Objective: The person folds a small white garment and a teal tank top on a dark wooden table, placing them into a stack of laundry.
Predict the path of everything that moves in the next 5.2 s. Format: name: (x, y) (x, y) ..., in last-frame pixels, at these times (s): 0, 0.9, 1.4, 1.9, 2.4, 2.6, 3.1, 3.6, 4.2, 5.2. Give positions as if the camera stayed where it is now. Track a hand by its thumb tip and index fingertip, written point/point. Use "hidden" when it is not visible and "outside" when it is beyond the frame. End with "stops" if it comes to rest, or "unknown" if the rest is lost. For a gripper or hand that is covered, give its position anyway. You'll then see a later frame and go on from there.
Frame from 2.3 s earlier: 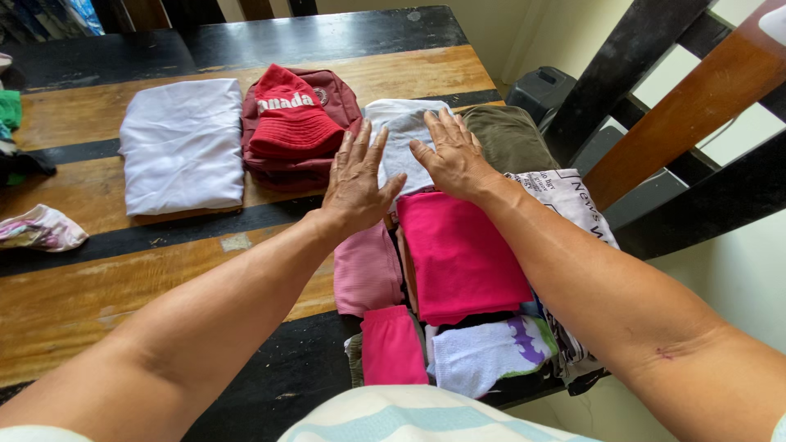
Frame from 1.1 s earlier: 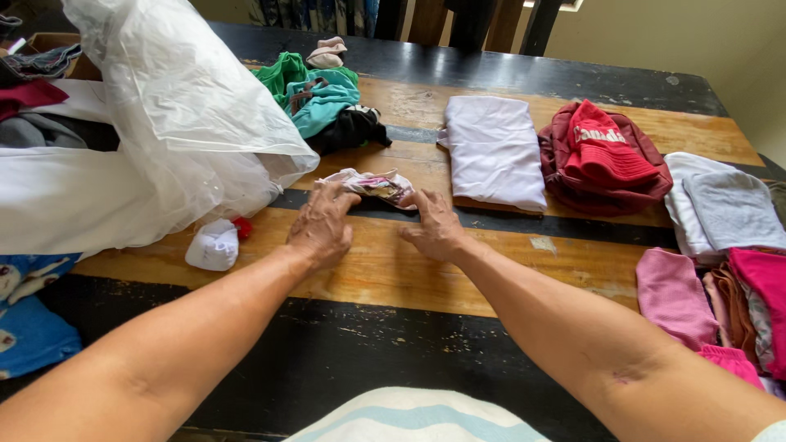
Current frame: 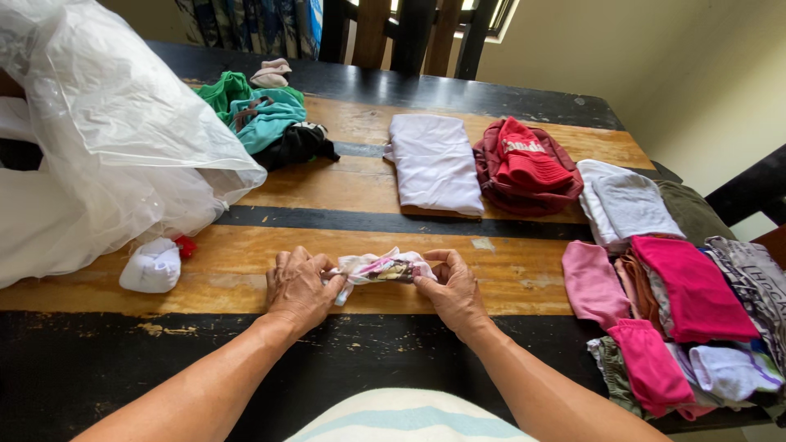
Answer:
small white-pink printed garment: (383, 266) (391, 267) (392, 282) (393, 283) (405, 306) (403, 306) (399, 308) (396, 301) (396, 298) (394, 286)
left hand: (346, 278)/(332, 276) (405, 315)/(401, 302) (415, 306)/(395, 305) (374, 307)/(361, 263) (388, 331)/(386, 285) (387, 354)/(380, 286) (386, 320)/(383, 268) (383, 316)/(372, 259) (392, 352)/(399, 308) (412, 341)/(407, 261)
right hand: (416, 278)/(424, 260) (463, 300)/(456, 277) (461, 311)/(467, 323) (426, 330)/(428, 321) (438, 301)/(438, 294) (418, 313)/(415, 295) (417, 259)/(420, 239) (417, 244)/(426, 241) (424, 309)/(421, 306) (432, 314)/(432, 280)

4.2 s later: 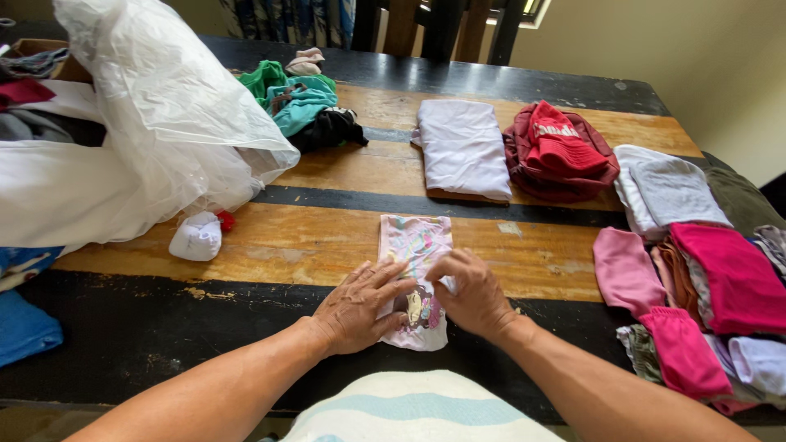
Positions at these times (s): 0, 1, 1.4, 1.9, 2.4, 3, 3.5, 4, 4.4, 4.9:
small white-pink printed garment: (415, 280) (414, 269) (414, 271) (418, 264) (416, 276) (420, 272) (424, 265) (424, 265) (423, 263) (420, 256)
left hand: (404, 321)/(413, 282) (425, 314)/(424, 238) (400, 345)/(402, 307) (403, 294)/(399, 285) (393, 289)/(387, 297) (395, 244)/(393, 252) (419, 270)/(410, 255) (419, 286)/(410, 252) (415, 286)/(405, 243) (416, 284)/(408, 241)
right hand: (437, 283)/(434, 280) (445, 289)/(447, 256) (442, 290)/(445, 258) (423, 322)/(427, 291) (444, 295)/(448, 299) (438, 246)/(446, 261) (432, 256)/(452, 255) (450, 254)/(459, 252) (453, 251)/(463, 246) (412, 265)/(403, 232)

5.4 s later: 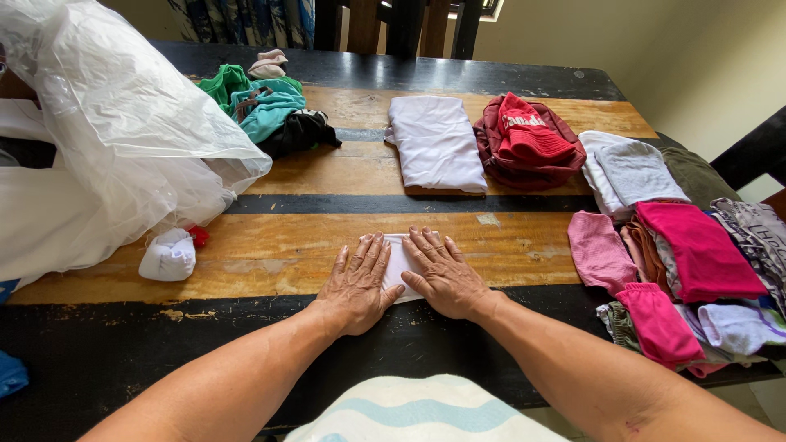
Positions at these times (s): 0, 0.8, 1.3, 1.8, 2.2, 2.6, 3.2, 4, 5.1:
small white-pink printed garment: (398, 263) (397, 281) (409, 280) (411, 285) (402, 275) (407, 281) (414, 283) (417, 279) (409, 284)
left hand: (402, 288)/(386, 244) (393, 306)/(380, 260) (430, 316)/(413, 269) (416, 317)/(400, 266) (413, 305)/(400, 256) (417, 306)/(401, 256) (382, 265)/(376, 250) (388, 326)/(399, 296) (395, 303)/(396, 290)
right hand: (404, 276)/(406, 238) (413, 301)/(416, 257) (420, 312)/(425, 266) (424, 307)/(431, 265) (398, 294)/(405, 253) (413, 296)/(418, 255) (395, 343)/(383, 307) (442, 341)/(421, 310) (424, 307)/(427, 296)

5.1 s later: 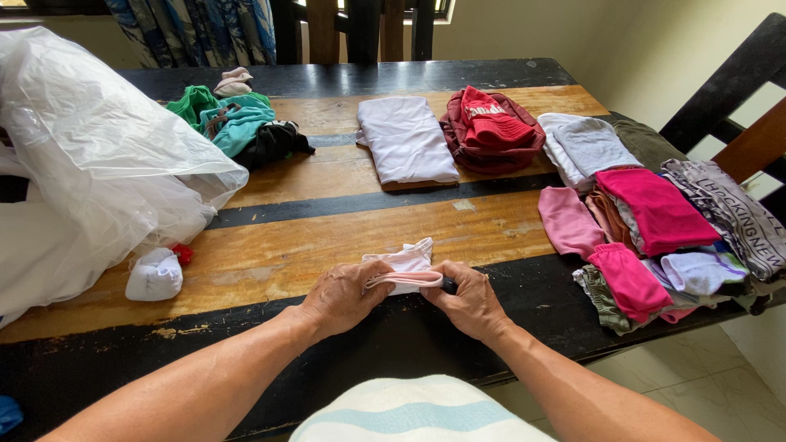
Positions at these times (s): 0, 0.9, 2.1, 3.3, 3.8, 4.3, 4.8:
left hand: (390, 289)/(390, 277) (395, 283)/(384, 284) (384, 257)/(377, 258) (383, 255)/(375, 240) (408, 289)/(392, 245) (413, 294)/(385, 241) (397, 316)/(372, 256)
right hand: (418, 290)/(419, 280) (434, 286)/(433, 282) (425, 268)/(434, 253) (439, 266)/(445, 248) (397, 282)/(405, 246) (427, 254)/(451, 256) (393, 271)/(400, 270)

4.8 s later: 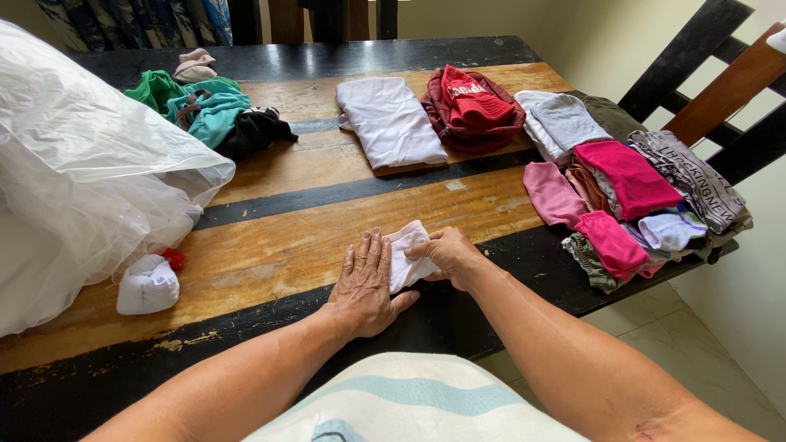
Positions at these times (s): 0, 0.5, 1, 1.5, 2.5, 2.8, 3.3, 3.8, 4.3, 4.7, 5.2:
small white-pink printed garment: (409, 255) (399, 269) (458, 226) (521, 209) (529, 201) (536, 197) (547, 177) (534, 184) (534, 190) (531, 191) (559, 198)
left hand: (416, 295)/(383, 239) (384, 316)/(353, 249) (458, 245)/(444, 254) (516, 202)/(520, 212) (548, 190)/(539, 192) (563, 196)/(549, 182) (555, 178)/(550, 169) (565, 193)/(520, 164) (574, 213)/(547, 173) (578, 217)/(553, 173) (521, 214)/(498, 171)
right hand: (406, 253)/(410, 251) (406, 267)/(400, 255) (485, 226)/(474, 215) (570, 203)/(552, 193) (579, 200)/(569, 197) (588, 198)/(583, 190) (627, 172)/(627, 160) (584, 178)/(571, 157) (562, 197)/(552, 201) (558, 201)/(550, 203) (513, 198)/(504, 174)

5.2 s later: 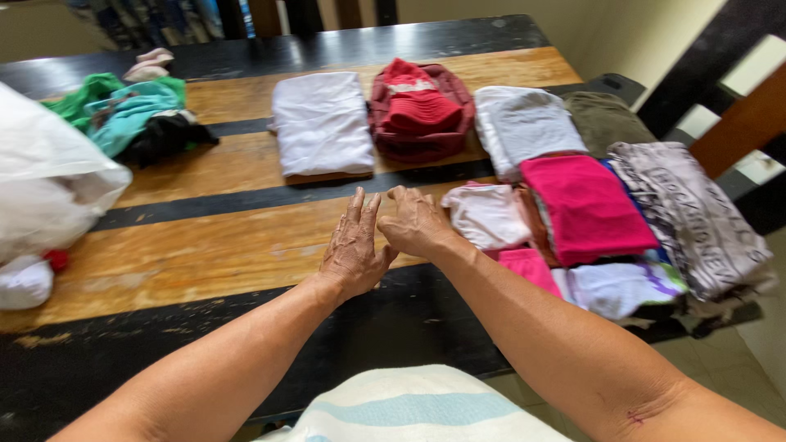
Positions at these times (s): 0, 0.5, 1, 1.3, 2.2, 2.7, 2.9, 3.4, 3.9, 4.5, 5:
teal tank top: (135, 113) (135, 113) (135, 113) (149, 127) (220, 239) (246, 271) (242, 277) (219, 265) (203, 288) (138, 303) (195, 302)
black garment with white print: (172, 138) (172, 138) (172, 138) (185, 131) (227, 205) (259, 223) (261, 227) (256, 244) (222, 253) (55, 219) (55, 219)
translucent white plastic bag: (52, 172) (52, 172) outside outside outside stops
left hand: (397, 247)/(375, 194) (209, 249)/(192, 209) (89, 205)/(45, 170) (82, 215)/(43, 180) (137, 263)/(127, 204) (216, 326)/(186, 278) (238, 334)/(200, 287) (157, 293)/(106, 270) (127, 309)/(115, 307) (31, 313)/(34, 314) (40, 283)/(20, 239)
right hand: (389, 227)/(396, 195) (201, 243)/(219, 212) (105, 178)/(95, 151) (111, 184)/(103, 155) (190, 250)/(183, 231) (240, 282)/(233, 263) (243, 286)/(237, 270) (276, 228)/(276, 215) (237, 255)/(260, 228) (140, 246)/(164, 241) (129, 263)/(124, 257)

